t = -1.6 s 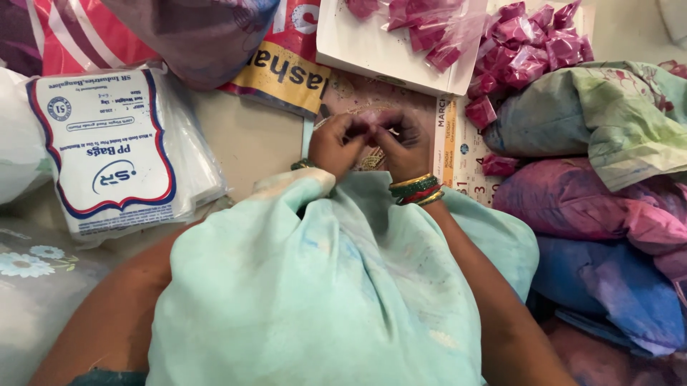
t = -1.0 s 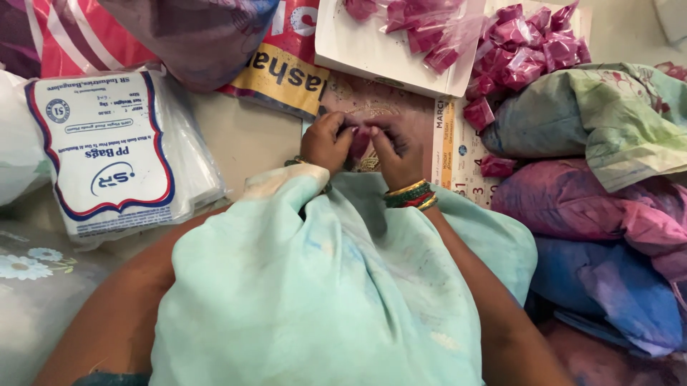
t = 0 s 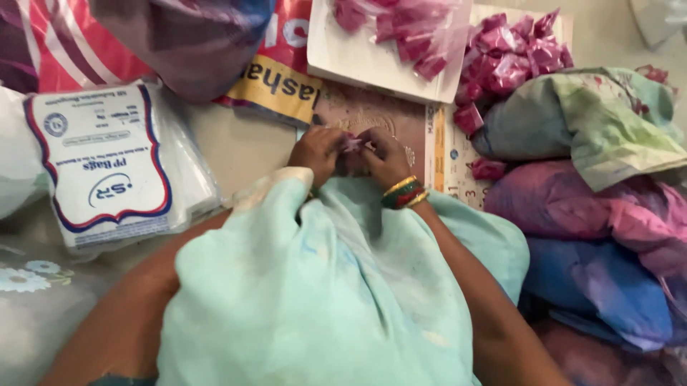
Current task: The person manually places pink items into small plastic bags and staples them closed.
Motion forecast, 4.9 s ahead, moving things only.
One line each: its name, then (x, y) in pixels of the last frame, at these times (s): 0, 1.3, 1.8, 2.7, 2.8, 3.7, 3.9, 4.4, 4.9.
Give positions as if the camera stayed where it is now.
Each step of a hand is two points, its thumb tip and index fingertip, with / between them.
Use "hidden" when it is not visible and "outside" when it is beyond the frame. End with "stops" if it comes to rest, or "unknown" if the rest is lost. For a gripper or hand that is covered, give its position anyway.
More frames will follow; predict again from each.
small plastic packet of pink powder: (352, 153) (355, 166) (354, 166) (353, 166) (354, 166) (352, 166) (350, 166) (348, 166) (346, 170)
left hand: (341, 148)/(349, 135) (349, 141)/(347, 134) (350, 146)/(349, 143) (350, 148)/(348, 139) (348, 148)/(347, 139) (349, 149)/(349, 145) (348, 148)/(350, 144) (347, 153)/(347, 147) (340, 159)/(344, 152)
right hand: (365, 148)/(363, 141) (369, 151)/(365, 147) (374, 146)/(364, 140) (364, 149)/(363, 143) (367, 150)/(364, 145) (357, 151)/(353, 143) (359, 150)/(357, 145) (360, 153)/(359, 148) (363, 163)/(359, 156)

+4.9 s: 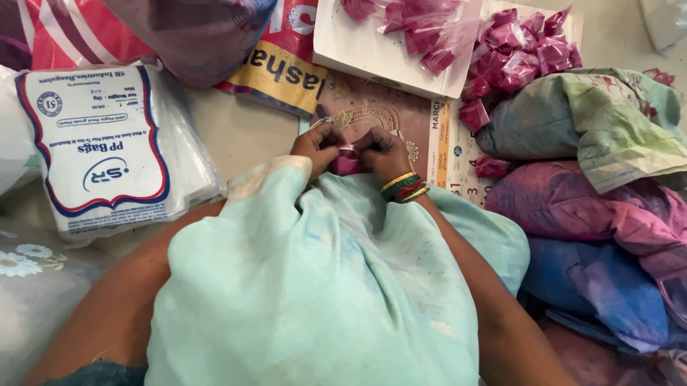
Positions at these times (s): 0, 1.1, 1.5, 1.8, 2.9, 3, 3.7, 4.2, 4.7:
small plastic packet of pink powder: (346, 162) (350, 163) (349, 159) (351, 160) (388, 161) stops
small white and metal stapler: hidden hidden hidden hidden (441, 132) (437, 137) (420, 141) (416, 142) (415, 146)
left hand: (340, 150)/(344, 143) (344, 155)/(342, 149) (348, 149)/(346, 143) (353, 145)/(351, 145) (383, 154)/(380, 147) (387, 157)/(385, 149) (397, 154)/(387, 152) (394, 156)/(382, 154) (396, 164)/(385, 154)
right hand: (363, 155)/(360, 148) (358, 149)/(357, 143) (355, 150)/(358, 149) (359, 145)/(359, 144) (459, 122)/(447, 113) (463, 117)/(444, 115) (463, 108)/(432, 123) (454, 104)/(429, 124) (457, 107)/(427, 131)

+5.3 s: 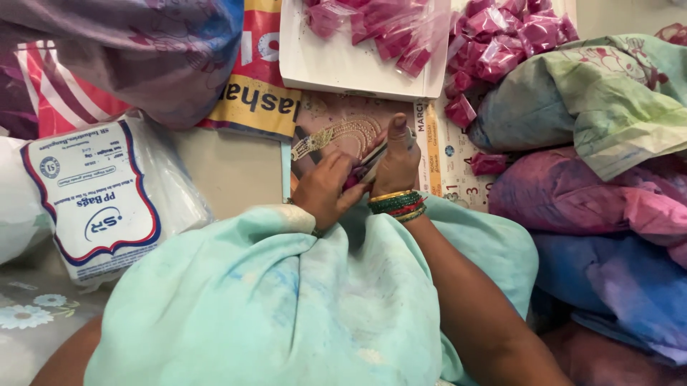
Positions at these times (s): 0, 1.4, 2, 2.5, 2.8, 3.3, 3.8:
small white and metal stapler: (371, 161) (399, 142) (393, 145) (387, 144) (378, 152) (371, 156) (371, 158)
left hand: (363, 188)/(357, 164) (342, 166)/(339, 167) (348, 163)/(343, 162) (351, 167)/(345, 166) (352, 170)/(346, 169) (353, 173)/(348, 171) (357, 176)/(350, 172)
right hand: (404, 119)/(383, 142) (438, 100)/(414, 119) (434, 97)/(411, 123) (422, 100)/(399, 123) (414, 101)/(391, 128) (404, 106)/(381, 135) (407, 105)/(384, 137)

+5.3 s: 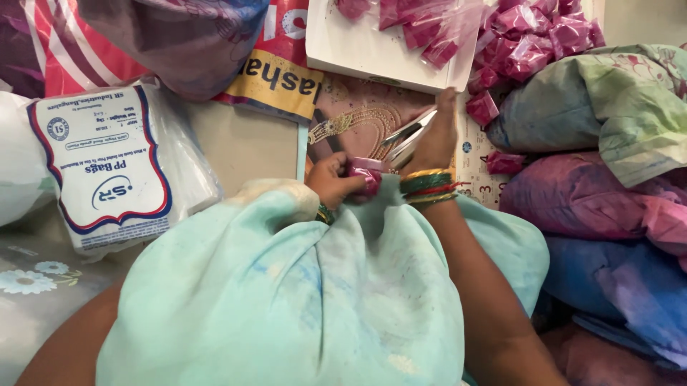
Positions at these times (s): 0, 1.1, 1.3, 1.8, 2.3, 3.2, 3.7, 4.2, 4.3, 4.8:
small plastic packet of pink powder: (366, 178) (351, 173) (384, 158) hidden hidden (468, 165) stops
small white and metal stapler: (410, 137) (355, 119) stops
small plastic packet of pink powder: (440, 51) (440, 51) (440, 51) (440, 51) (442, 52) (347, 145) (340, 154) (345, 156) (345, 157) (354, 162)
left hand: (367, 178)/(365, 167) (336, 148)/(343, 153) (354, 160)/(350, 152) (366, 224)/(374, 197) (367, 220)/(377, 182) (361, 167)/(351, 120) (340, 171)/(345, 141) (340, 173)/(347, 149) (339, 174)/(348, 150) (353, 167)/(368, 137)
right hand: (454, 91)/(420, 116) (354, 157)/(351, 155) (392, 141)/(398, 136) (456, 117)/(456, 109) (443, 63)/(452, 41) (383, 179)/(366, 157) (396, 159)/(362, 148) (387, 154)/(370, 145) (385, 154)/(372, 145) (374, 162)/(367, 159)

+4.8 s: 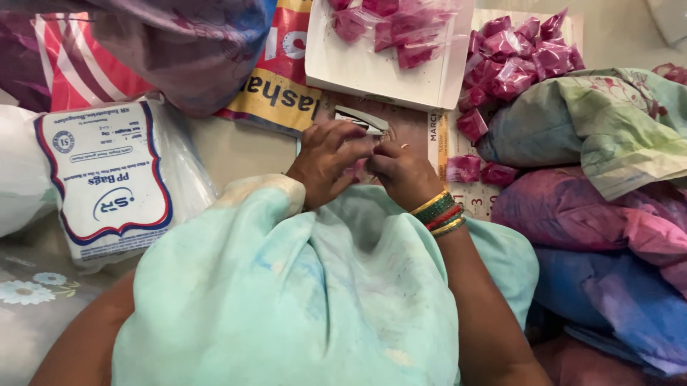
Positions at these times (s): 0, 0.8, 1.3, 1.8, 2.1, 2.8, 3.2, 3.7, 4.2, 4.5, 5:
small plastic packet of pink powder: (359, 168) (361, 176) (374, 148) (346, 155) (357, 162) (361, 160) (367, 153) (368, 152) (370, 152) (368, 144) (357, 142)
left hand: (356, 174)/(371, 145) (352, 184)/(371, 163) (357, 160)/(363, 155) (335, 166)/(340, 155) (338, 162)/(347, 155) (341, 164)/(348, 154) (338, 158)/(343, 155) (357, 157)/(357, 148) (361, 144)/(358, 136) (363, 157)/(348, 109) (359, 160)/(341, 115)
right hand: (376, 170)/(369, 167) (377, 179)/(369, 174) (396, 167)/(391, 145) (377, 171)/(373, 167) (379, 174)/(379, 174) (375, 162)/(376, 161) (374, 158)/(381, 159) (376, 176)/(381, 121) (366, 170)/(364, 135) (363, 165)/(358, 134) (362, 172)/(360, 120)

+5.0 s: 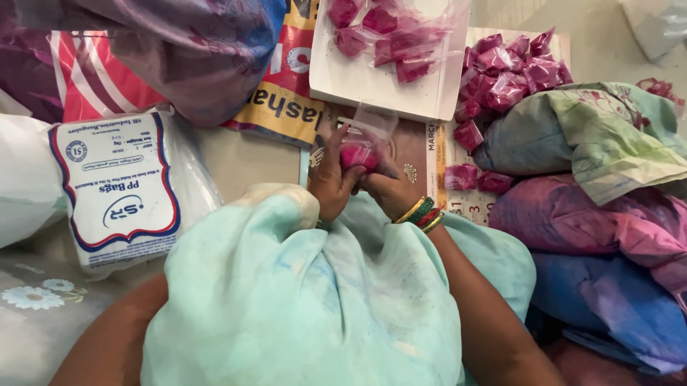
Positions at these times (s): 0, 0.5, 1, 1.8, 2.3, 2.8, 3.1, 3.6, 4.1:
small plastic packet of pink powder: (361, 151) (361, 146) (361, 144) (361, 143) (364, 145) (359, 163) (358, 168) (358, 175) (361, 180)
left hand: (361, 168)/(344, 126) (360, 163)/(339, 129) (362, 160)/(337, 126) (359, 154)/(351, 133) (357, 153)/(354, 148) (358, 158)/(346, 153) (354, 157)/(355, 150) (355, 161)/(355, 157) (357, 158)/(358, 158)
right hand: (364, 180)/(362, 131) (364, 172)/(384, 139) (367, 167)/(391, 137) (371, 165)/(375, 138) (373, 159)/(376, 144) (370, 163)/(371, 156) (367, 165)/(370, 158) (368, 163)/(369, 147) (369, 159)/(365, 154)

